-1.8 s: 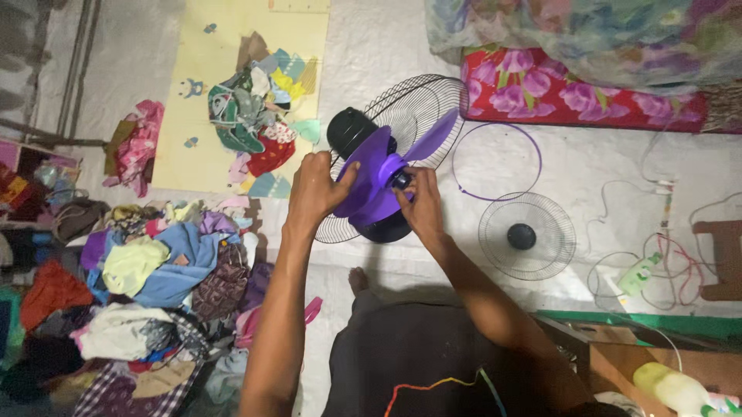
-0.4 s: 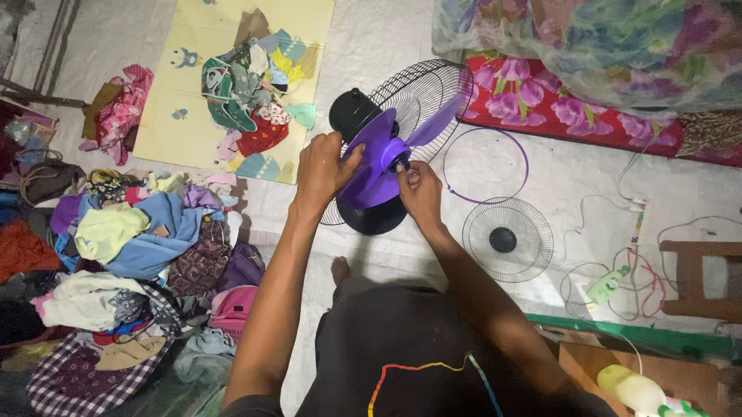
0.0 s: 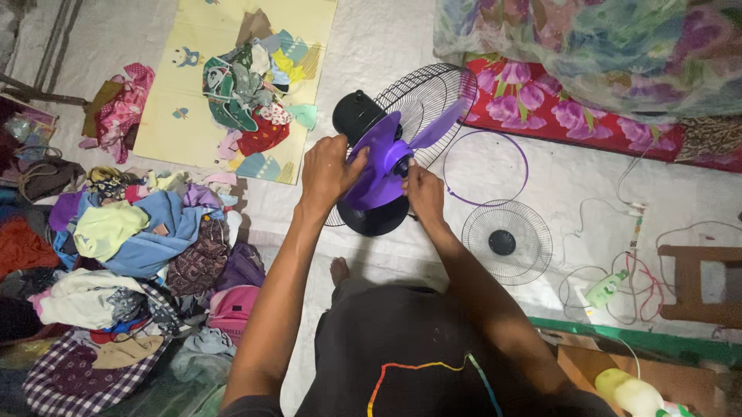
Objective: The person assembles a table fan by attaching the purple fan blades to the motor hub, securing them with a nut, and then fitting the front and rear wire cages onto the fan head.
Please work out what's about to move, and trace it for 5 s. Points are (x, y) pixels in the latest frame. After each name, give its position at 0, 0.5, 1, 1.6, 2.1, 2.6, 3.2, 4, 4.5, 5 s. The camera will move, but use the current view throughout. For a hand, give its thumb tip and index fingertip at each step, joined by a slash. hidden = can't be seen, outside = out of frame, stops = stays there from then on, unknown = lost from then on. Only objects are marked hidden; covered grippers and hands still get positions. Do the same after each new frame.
right hand: (410, 161)/(405, 179) (397, 175)/(408, 160) (399, 169)/(413, 157) (399, 173)/(405, 156) (398, 169)/(415, 158) (397, 172)/(406, 158) (400, 167)/(413, 160) (399, 172)/(416, 160) (407, 167)/(410, 161) (399, 173)/(416, 163)

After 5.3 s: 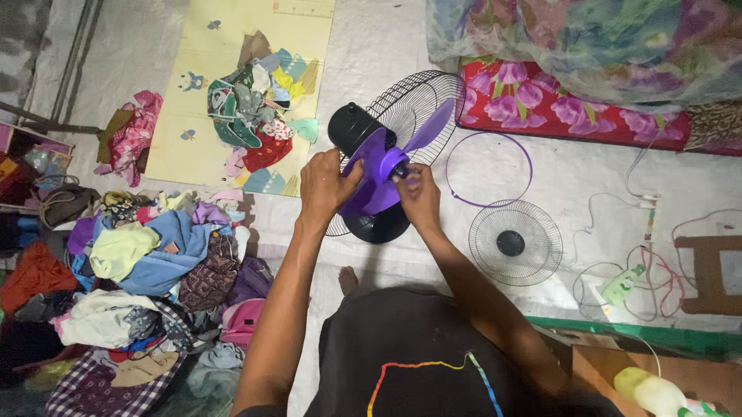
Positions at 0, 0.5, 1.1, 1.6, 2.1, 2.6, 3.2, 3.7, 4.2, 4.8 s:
black blade nut: (400, 170) (402, 171) (400, 170) (397, 170) (397, 172) (396, 172) (383, 183) stops
left hand: (361, 163)/(338, 168) (361, 163)/(338, 168) (362, 164)/(340, 169) (362, 163)/(340, 168) (360, 163)/(343, 169) (346, 172)/(347, 164) (354, 159)/(341, 166) (350, 161)/(340, 165) (336, 155)/(327, 153) (336, 149)/(323, 153)
right hand: (396, 178)/(409, 166) (399, 178)/(409, 169) (399, 188)/(415, 166) (397, 187)/(418, 167) (414, 161)/(395, 186) (400, 172)/(399, 187) (426, 177)/(416, 143) (435, 267)/(439, 267) (421, 237)/(416, 210) (417, 235)/(411, 210)

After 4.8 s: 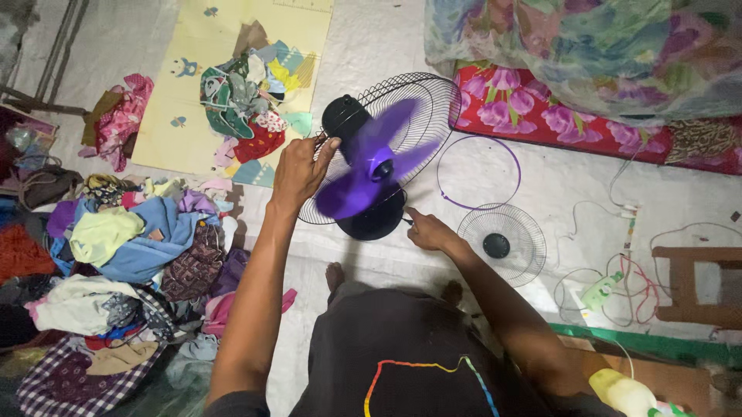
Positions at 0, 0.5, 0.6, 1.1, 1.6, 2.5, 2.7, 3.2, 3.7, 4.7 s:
left hand: (337, 141)/(323, 145) (342, 144)/(328, 151) (343, 145)/(329, 151) (344, 147)/(332, 145) (338, 145)/(329, 151) (334, 152)/(326, 152) (330, 150)/(326, 150) (339, 153)/(331, 160) stops
right hand: (411, 233)/(407, 208) (393, 190)/(409, 153) (392, 184)/(407, 150) (386, 190)/(398, 147) (382, 194)/(363, 160) (431, 170)/(433, 155) (473, 214)/(474, 202) (403, 182)/(413, 154) (381, 193)/(397, 165) (399, 177)/(406, 169)

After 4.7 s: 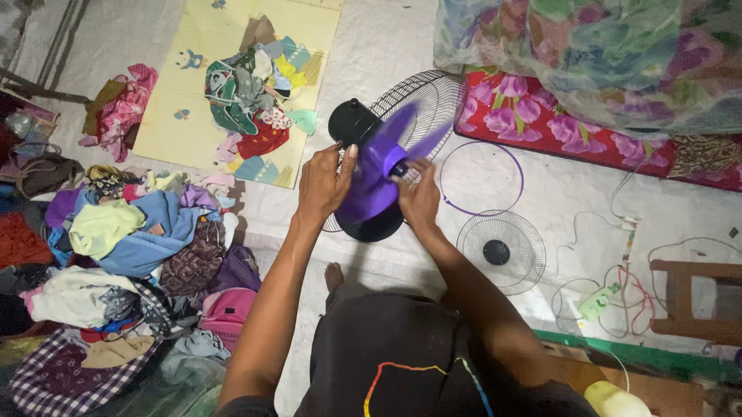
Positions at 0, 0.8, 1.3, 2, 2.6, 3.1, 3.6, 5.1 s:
left hand: (354, 149)/(341, 157) (345, 148)/(335, 149) (342, 145)/(332, 152) (341, 146)/(333, 150) (341, 147)/(330, 156) (341, 147)/(331, 144) (338, 146)/(331, 142) (336, 148)/(328, 150)
right hand: (405, 177)/(412, 170) (411, 179)/(404, 184) (398, 181)/(406, 170) (390, 178)/(403, 164) (388, 179)/(402, 164) (394, 173)/(395, 179) (401, 181)/(390, 196) (390, 176)/(402, 163)

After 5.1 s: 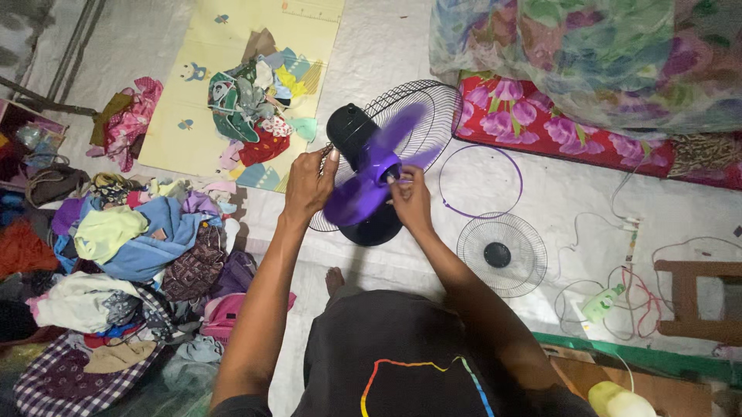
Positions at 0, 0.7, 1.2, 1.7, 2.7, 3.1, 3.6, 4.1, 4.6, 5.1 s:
left hand: (336, 153)/(329, 156) (338, 155)/(333, 160) (367, 198)/(362, 211) (359, 191)/(347, 200) (373, 163)/(371, 173) (362, 175)/(351, 180) (341, 146)/(335, 161) (319, 145)/(313, 167) stops
right hand: (390, 182)/(401, 169) (391, 173)/(395, 177) (393, 172)/(396, 177) (408, 157)/(389, 181) (395, 165)/(403, 175) (388, 182)/(403, 165) (400, 181)/(405, 167) (401, 201)/(400, 213) (404, 179)/(404, 177) (396, 183)/(401, 171)

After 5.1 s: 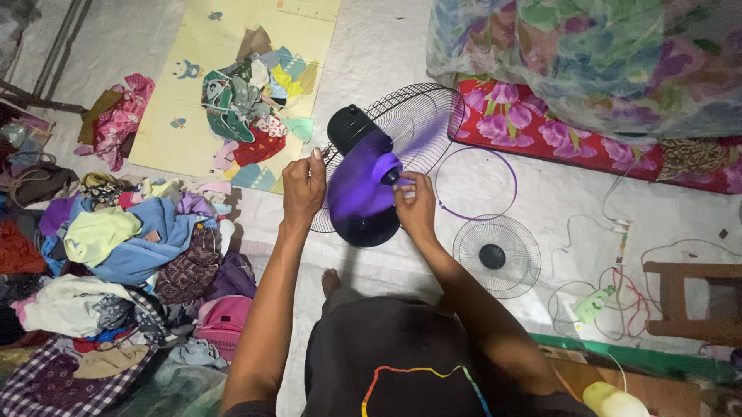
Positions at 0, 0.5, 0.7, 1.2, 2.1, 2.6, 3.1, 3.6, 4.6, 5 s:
left hand: (320, 153)/(317, 172) (321, 156)/(317, 176) (322, 157)/(320, 174) (323, 158)/(325, 169) (323, 158)/(326, 169) (324, 160)/(329, 161) (326, 159)/(325, 174) stops
right hand: (397, 187)/(402, 175) (395, 188)/(400, 175) (394, 188)/(398, 176) (390, 188)/(397, 174) (395, 193)/(389, 181) (394, 190)/(395, 177) (393, 206)/(382, 215) (389, 187)/(406, 182) (396, 175)/(404, 174) (390, 190)/(404, 175)

